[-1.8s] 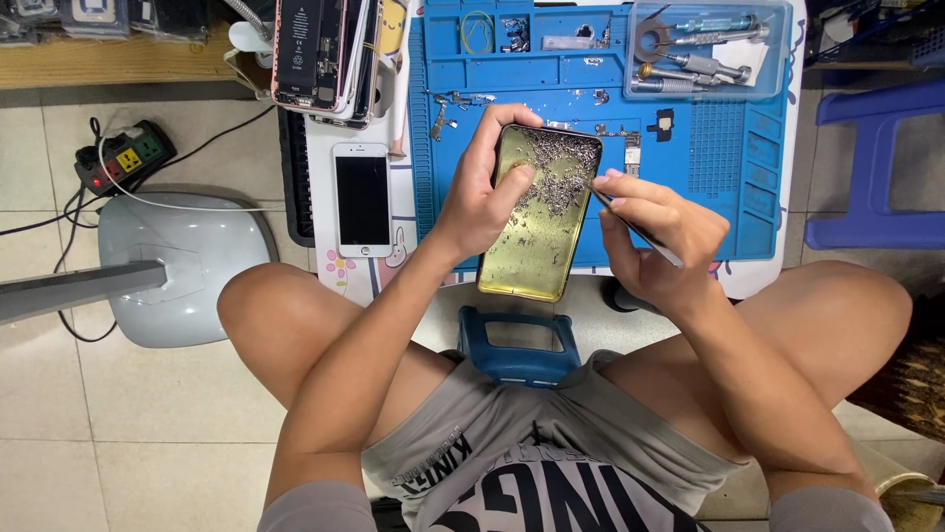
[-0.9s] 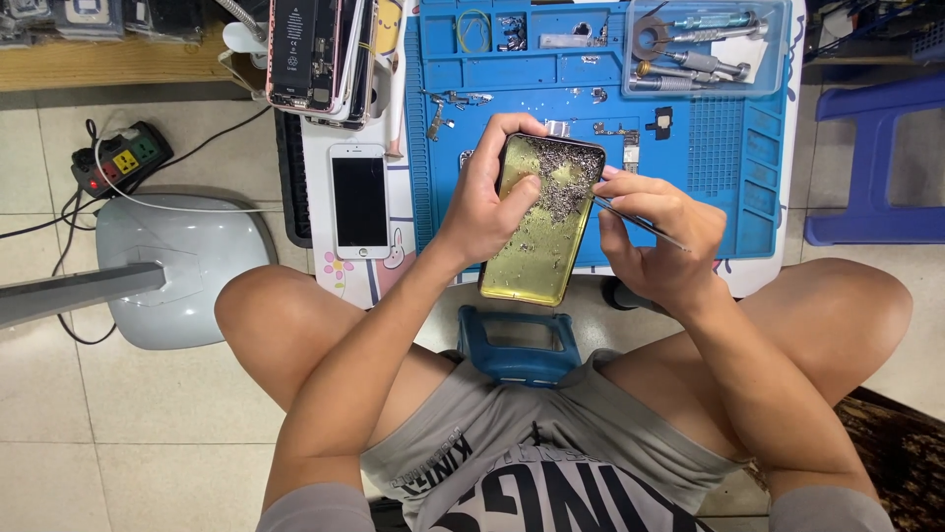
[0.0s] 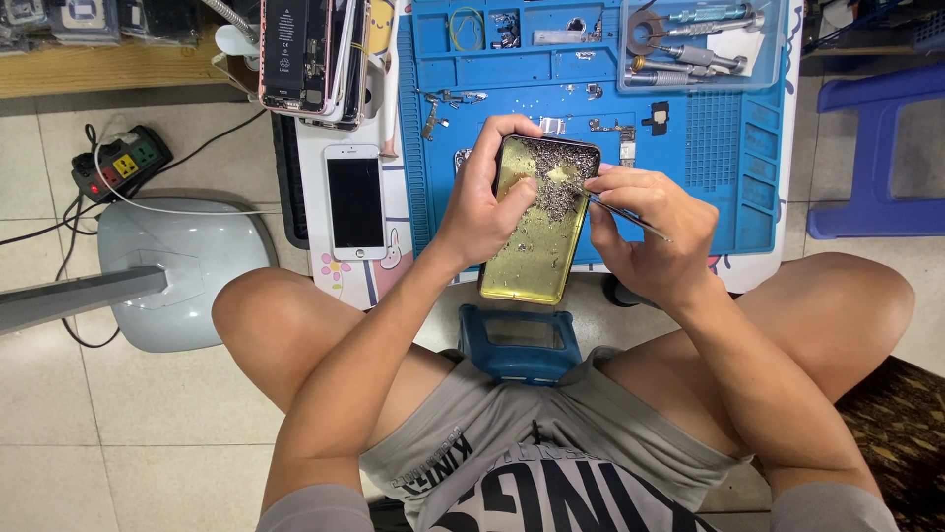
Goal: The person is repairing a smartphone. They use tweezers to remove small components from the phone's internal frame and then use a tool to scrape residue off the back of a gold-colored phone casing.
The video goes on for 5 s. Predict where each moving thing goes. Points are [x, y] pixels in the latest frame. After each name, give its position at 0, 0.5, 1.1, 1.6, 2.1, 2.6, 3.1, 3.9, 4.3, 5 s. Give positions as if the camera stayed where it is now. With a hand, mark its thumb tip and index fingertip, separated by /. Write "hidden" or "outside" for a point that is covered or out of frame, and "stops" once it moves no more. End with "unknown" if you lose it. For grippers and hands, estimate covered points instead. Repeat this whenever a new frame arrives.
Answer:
metal tweezers: [610, 207] [607, 207] [603, 210] [609, 208] [614, 208] [613, 212] [610, 210] [614, 209] [620, 205] [636, 201]
right hand: [586, 198]/[597, 199] [583, 199]/[596, 200] [581, 204]/[593, 205] [590, 199]/[598, 202] [590, 200]/[597, 202] [586, 202]/[595, 205] [587, 201]/[593, 203] [587, 186]/[591, 191] [590, 187]/[598, 190] [610, 187]/[618, 185]

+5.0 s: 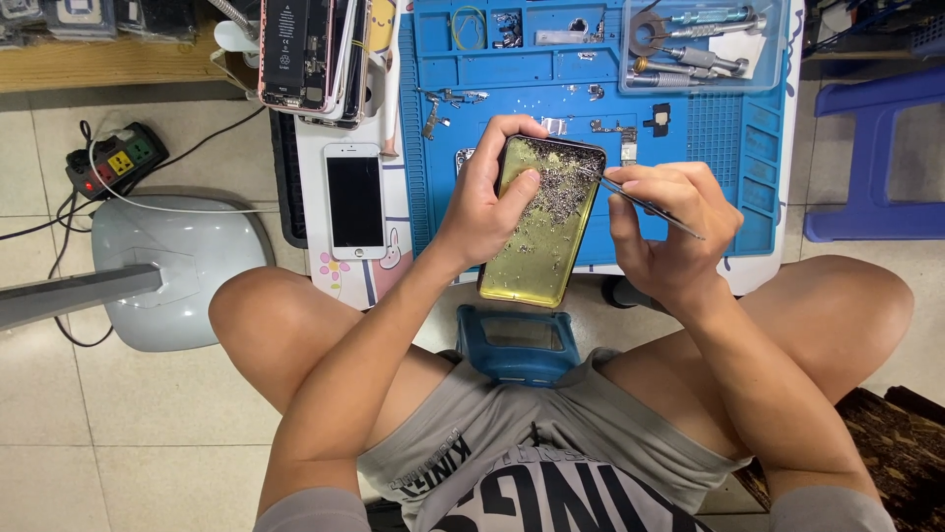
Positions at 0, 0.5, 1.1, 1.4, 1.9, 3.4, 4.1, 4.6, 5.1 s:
metal tweezers: [639, 202] [634, 211] [635, 206] [629, 216] [624, 220] [641, 224] [617, 230] [601, 236] [610, 233]
left hand: [532, 169]/[547, 127] [541, 173]/[541, 132] [537, 179]/[543, 136] [539, 179]/[542, 136] [537, 184]/[540, 139] [531, 181]/[539, 133] [521, 170]/[533, 129] [515, 161]/[538, 123] [510, 166]/[542, 125]
right hand: [613, 188]/[622, 187] [602, 197]/[612, 198] [608, 192]/[618, 193] [600, 197]/[610, 198] [598, 201]/[605, 207] [615, 209]/[619, 214] [589, 216]/[587, 218] [578, 217]/[572, 222] [585, 209]/[581, 219]

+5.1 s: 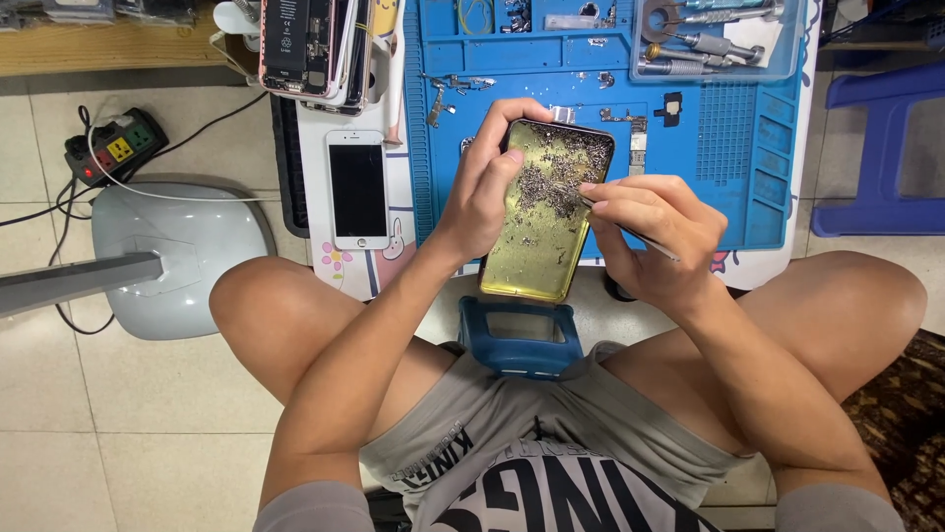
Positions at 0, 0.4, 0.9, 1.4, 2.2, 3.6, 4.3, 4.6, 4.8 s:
metal tweezers: [620, 225] [647, 209] [639, 206] [608, 212] [627, 212] [644, 224] [635, 219] [631, 220] [628, 220]
left hand: [518, 155]/[551, 112] [525, 160]/[553, 115] [535, 167]/[563, 124] [541, 170]/[569, 126] [532, 162]/[566, 119] [547, 170]/[554, 132] [538, 167]/[548, 125] [552, 172]/[547, 125] [546, 173]/[545, 126]
right hand: [595, 200]/[591, 210] [618, 184]/[616, 189] [619, 180]/[610, 182] [603, 192]/[582, 194] [606, 194]/[600, 196] [614, 204]/[610, 206] [612, 195]/[603, 202] [611, 200]/[601, 204] [606, 201]/[597, 205]

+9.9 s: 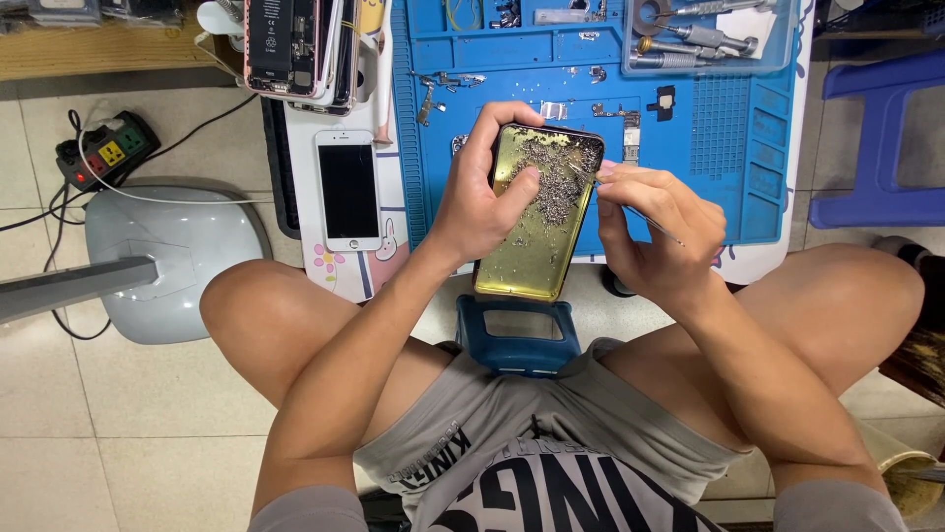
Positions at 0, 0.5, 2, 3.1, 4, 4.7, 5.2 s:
metal tweezers: [628, 205] [630, 204] [618, 206] [623, 207] [630, 191] [622, 201] [604, 219]
right hand: [597, 192]/[595, 187] [602, 189]/[599, 186] [598, 193]/[588, 194] [600, 194]/[595, 196] [619, 177]/[603, 175] [602, 187]/[595, 188] [591, 191]/[575, 196]

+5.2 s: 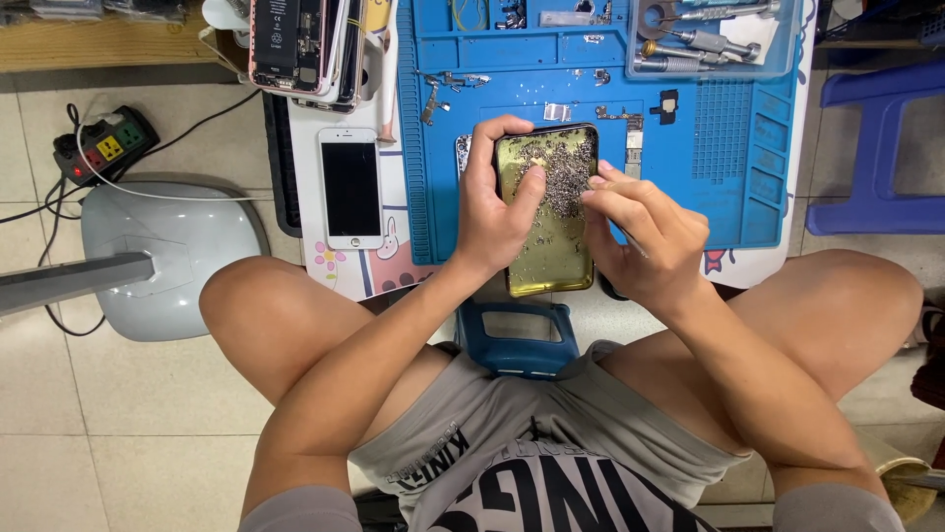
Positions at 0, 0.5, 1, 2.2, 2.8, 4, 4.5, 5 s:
metal tweezers: [610, 220] [610, 221] [616, 209] [618, 213] [620, 214] [608, 244] [596, 236] [598, 242]
left hand: [536, 167]/[528, 132] [531, 157]/[533, 133] [529, 170]/[548, 136] [544, 171]/[557, 140] [547, 168]/[557, 135] [518, 162]/[542, 121] [514, 167]/[543, 126] [515, 165]/[540, 128]
right hand: [597, 192]/[580, 197] [595, 191]/[584, 197] [600, 186]/[588, 190] [598, 186]/[589, 196] [600, 192]/[591, 196] [581, 214]/[569, 221] stops

